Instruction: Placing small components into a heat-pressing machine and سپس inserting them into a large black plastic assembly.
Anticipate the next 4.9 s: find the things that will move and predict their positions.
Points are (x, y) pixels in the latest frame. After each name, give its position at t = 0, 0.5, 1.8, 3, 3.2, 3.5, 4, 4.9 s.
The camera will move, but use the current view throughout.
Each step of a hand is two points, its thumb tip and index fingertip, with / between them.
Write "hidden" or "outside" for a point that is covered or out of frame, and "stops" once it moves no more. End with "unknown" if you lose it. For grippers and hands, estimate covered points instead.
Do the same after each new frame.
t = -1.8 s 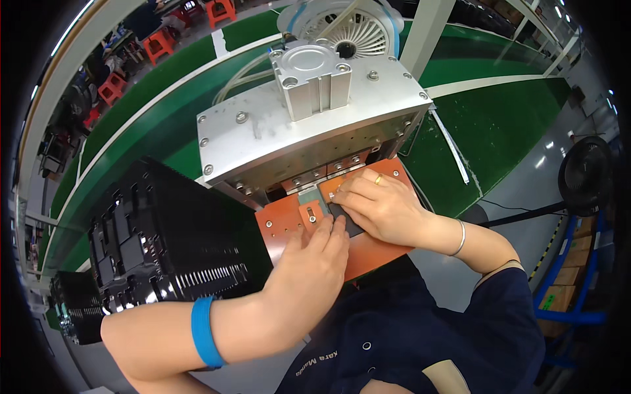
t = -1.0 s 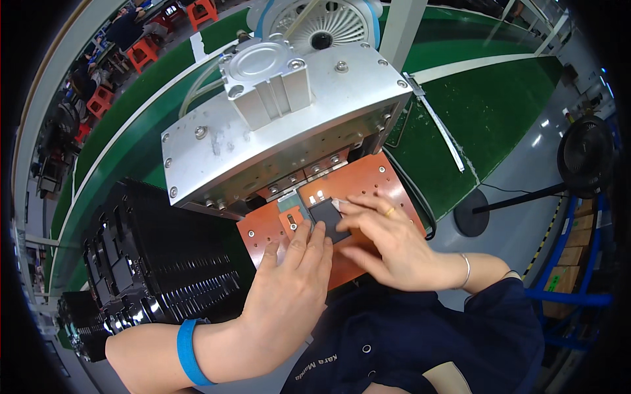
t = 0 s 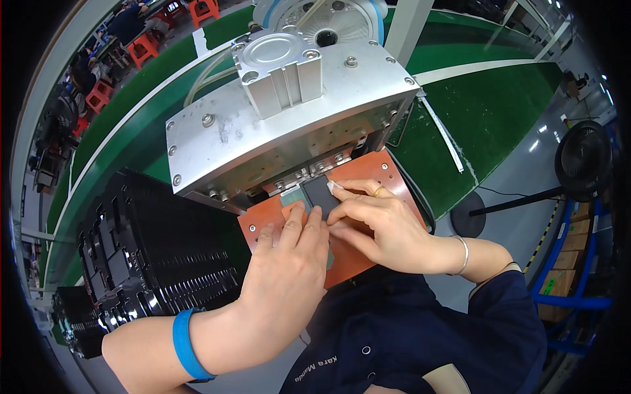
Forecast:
flat dark battery cell: (320, 197) (328, 205) hidden (149, 292) (114, 275) (90, 305) hidden hidden
black plastic tray: (107, 248) (107, 248) (107, 248) (138, 287) (114, 269) (84, 293) (127, 295) (122, 278)
left hand: (317, 283)/(317, 223) (318, 261)/(317, 206) (109, 320)/(101, 310) (116, 359)/(105, 334) (95, 348)/(87, 326) (88, 351)/(84, 340) (121, 323)/(123, 321) (126, 312)/(125, 314)
right hand: (341, 231)/(339, 218) (328, 201)/(338, 188) (293, 257)/(290, 244) (177, 348)/(133, 306) (170, 323)/(126, 283) (195, 306)/(158, 282) (200, 302)/(163, 277) (201, 302)/(161, 280)

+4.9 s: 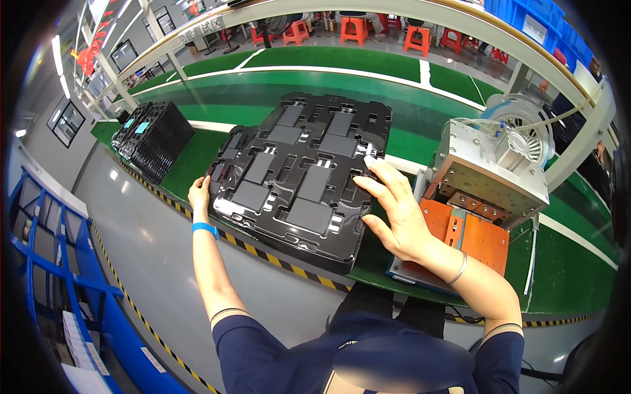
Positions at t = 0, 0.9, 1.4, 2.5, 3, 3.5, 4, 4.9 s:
flat dark battery cell: (291, 115) (370, 168) (432, 215) (465, 255) (465, 256) (464, 253) (468, 229) (480, 232)
left hand: (207, 177)/(202, 178) (285, 111)/(272, 110) (301, 104)/(274, 110) (413, 302)/(440, 276) (406, 302)/(448, 274) (409, 307)/(448, 270) (422, 294)/(448, 252) (459, 257)/(450, 238)
right hand: (360, 219)/(358, 180) (318, 126)/(323, 126) (428, 225)/(426, 216) (463, 254)/(464, 245) (462, 258)/(462, 243) (453, 287)/(466, 271) (459, 255)/(468, 244) (470, 241)/(479, 238)

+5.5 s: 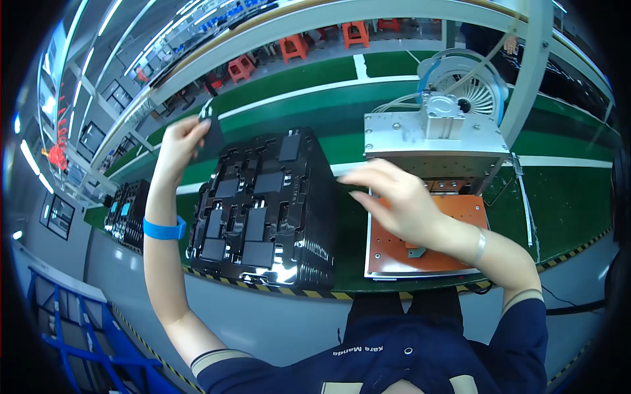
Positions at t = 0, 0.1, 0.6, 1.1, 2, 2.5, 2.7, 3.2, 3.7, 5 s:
flat dark battery cell: (210, 136) (219, 152) hidden hidden hidden hidden hidden hidden hidden (231, 167)
flat dark battery cell: (289, 148) (289, 148) (347, 176) (409, 208) (431, 231) (431, 231) (433, 229) (432, 224) (430, 211) (261, 127)
left hand: (212, 122)/(209, 137) (211, 144)/(204, 158) (225, 181)/(225, 160) (231, 160)/(229, 124) (396, 301)/(425, 248) (399, 300)/(427, 247) (397, 298)/(423, 245) (398, 291)/(420, 239) (399, 284)/(417, 232) (259, 120)/(251, 128)
right hand: (358, 197)/(347, 179) (323, 176)/(307, 162) (287, 163)/(291, 156) (406, 238)/(400, 221) (436, 227)/(432, 214) (434, 230)/(428, 216) (441, 233)/(444, 219) (434, 246)/(439, 234) (432, 230)/(437, 219) (442, 240)/(444, 234)

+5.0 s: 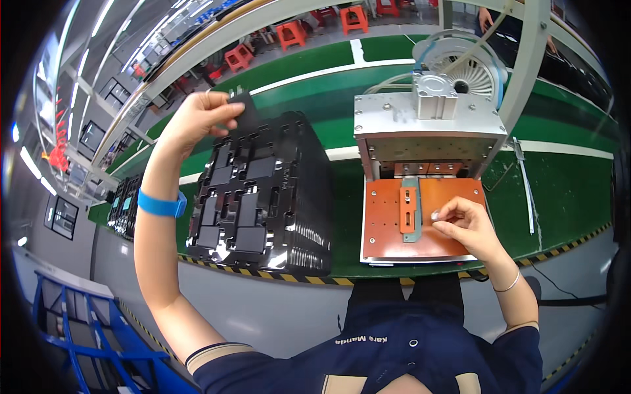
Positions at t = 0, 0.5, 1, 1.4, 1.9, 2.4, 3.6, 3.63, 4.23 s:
flat dark battery cell: (246, 113) (260, 144) stops
flat dark battery cell: (209, 210) (209, 210) (209, 210) (262, 213) (354, 216) (446, 216) (426, 223) stops
left hand: (247, 106)/(241, 115) (250, 145)/(234, 147) (218, 203)/(201, 204) (205, 207)/(197, 206) (195, 190)/(189, 195) (268, 169)/(254, 176) (384, 289)/(424, 248) (384, 289)/(424, 247) (385, 289)/(421, 240)
right hand: (438, 224)/(440, 218) (439, 222)/(440, 219) (285, 231)/(278, 213) (237, 211)/(241, 207) (275, 209)/(277, 203) (454, 228)/(450, 213) (433, 218)/(428, 203) (433, 216)/(428, 200) (433, 252)/(438, 232)

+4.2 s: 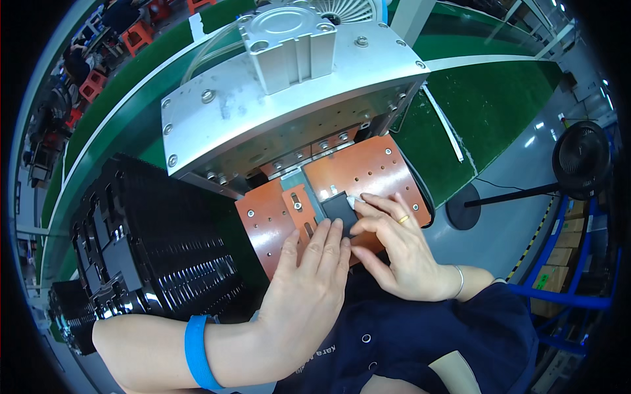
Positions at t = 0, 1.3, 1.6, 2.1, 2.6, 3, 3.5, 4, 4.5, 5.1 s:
flat dark battery cell: (339, 214) (325, 181) (346, 180) (85, 232) (115, 306) (114, 324) hidden hidden hidden hidden
flat dark battery cell: (134, 315) (134, 315) (134, 315) (134, 315) (134, 315) (216, 331) (341, 214) (344, 218) (339, 214) (338, 210)
left hand: (327, 305)/(341, 240) (333, 275)/(343, 215) (363, 261)/(366, 207) (90, 253)/(100, 246) (115, 308)/(104, 309) (139, 340)/(107, 310) (282, 317)/(285, 258) (340, 293)/(352, 233) (342, 295)/(349, 231) (337, 290)/(340, 227)
right hand: (362, 247)/(359, 225) (348, 191)/(345, 175) (354, 191)/(366, 176) (300, 267)/(293, 249) (167, 244)/(134, 250) (264, 265)/(228, 273) (367, 211)/(354, 204) (342, 202)/(333, 192) (346, 204)/(337, 192) (340, 197)/(329, 178)

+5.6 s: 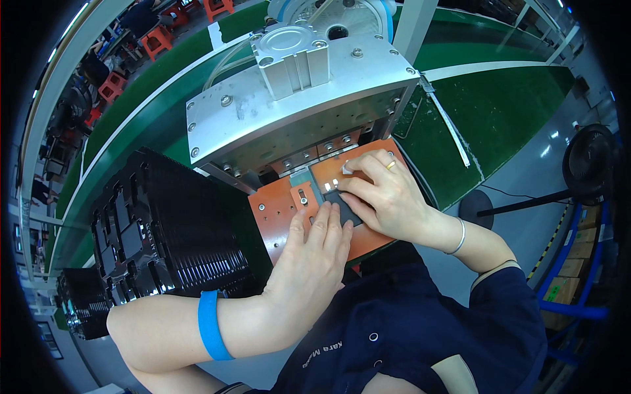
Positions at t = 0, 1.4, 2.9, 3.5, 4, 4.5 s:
flat dark battery cell: (98, 240) (98, 240) (98, 240) (98, 240) (98, 240) (81, 224)
flat dark battery cell: (122, 212) (122, 212) (122, 212) (122, 212) (122, 212) (114, 198)
flat dark battery cell: (109, 352) (109, 352) (109, 352) (109, 352) (109, 352) (91, 341)
flat dark battery cell: (344, 208) (331, 183) (172, 133) (157, 260) (151, 252) (145, 260)
black plastic tray: (120, 246) (120, 246) (120, 246) (120, 246) (120, 246) (123, 263)
left hand: (338, 280)/(343, 222) (334, 269)/(321, 206) (146, 176)/(151, 179) (133, 270)/(123, 277) (119, 300)/(114, 297) (101, 302)/(94, 287)
right hand: (348, 196)/(343, 183) (344, 201)/(351, 190) (375, 204)/(378, 184) (361, 213)/(364, 209) stops

